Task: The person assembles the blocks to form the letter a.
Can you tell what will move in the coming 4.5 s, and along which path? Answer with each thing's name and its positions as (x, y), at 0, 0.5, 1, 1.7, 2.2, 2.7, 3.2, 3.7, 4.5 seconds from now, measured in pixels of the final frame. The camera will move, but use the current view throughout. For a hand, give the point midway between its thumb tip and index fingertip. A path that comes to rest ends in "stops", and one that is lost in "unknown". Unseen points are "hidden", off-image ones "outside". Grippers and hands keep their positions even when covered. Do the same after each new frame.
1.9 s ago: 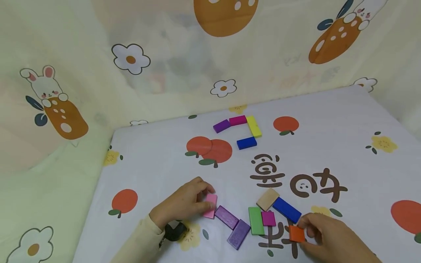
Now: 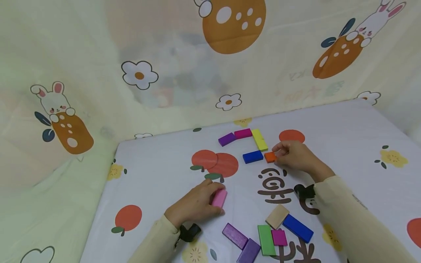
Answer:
light pink rectangular block: (220, 199) (222, 195) (223, 195) (224, 194) (226, 190) (229, 180) (231, 169) (233, 166) (235, 163)
left hand: (231, 197) (233, 194) (234, 195) (235, 194) (236, 189) (239, 180) (242, 169) (241, 164) (241, 163)

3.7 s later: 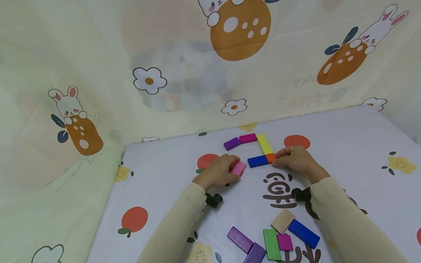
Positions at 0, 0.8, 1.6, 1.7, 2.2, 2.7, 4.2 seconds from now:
light pink rectangular block: (238, 169) (240, 167) (241, 165) (242, 164) (244, 163) (244, 164) (240, 166)
left hand: (246, 168) (246, 167) (250, 165) (252, 164) (254, 163) (254, 164) (247, 168)

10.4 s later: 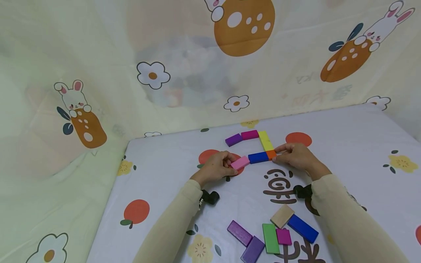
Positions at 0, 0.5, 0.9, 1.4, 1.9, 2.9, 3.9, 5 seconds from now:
purple rectangular block: (239, 233) (239, 233) (239, 233) (239, 233) (239, 233) (241, 232) (233, 214) (231, 185)
blue rectangular block: (303, 229) (303, 229) (303, 229) (303, 229) (303, 229) (299, 226) (293, 196) (265, 189)
left hand: (243, 166) (243, 165) (243, 165) (242, 164) (231, 193) (250, 229) (239, 209) (237, 184)
right hand: (278, 155) (279, 155) (278, 155) (279, 155) (282, 162) (295, 219) (295, 196) (273, 188)

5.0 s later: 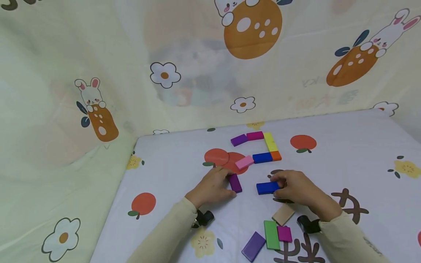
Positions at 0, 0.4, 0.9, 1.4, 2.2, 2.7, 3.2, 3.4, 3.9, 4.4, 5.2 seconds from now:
blue rectangular block: (268, 188) (261, 188) (257, 189) stops
right hand: (276, 187) (269, 186) (266, 186) stops

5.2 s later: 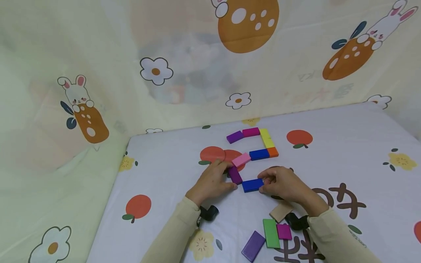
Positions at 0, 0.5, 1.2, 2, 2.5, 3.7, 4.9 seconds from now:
right hand: (264, 182) (264, 183) (264, 183) (264, 183) (264, 182) (281, 191) (276, 227)

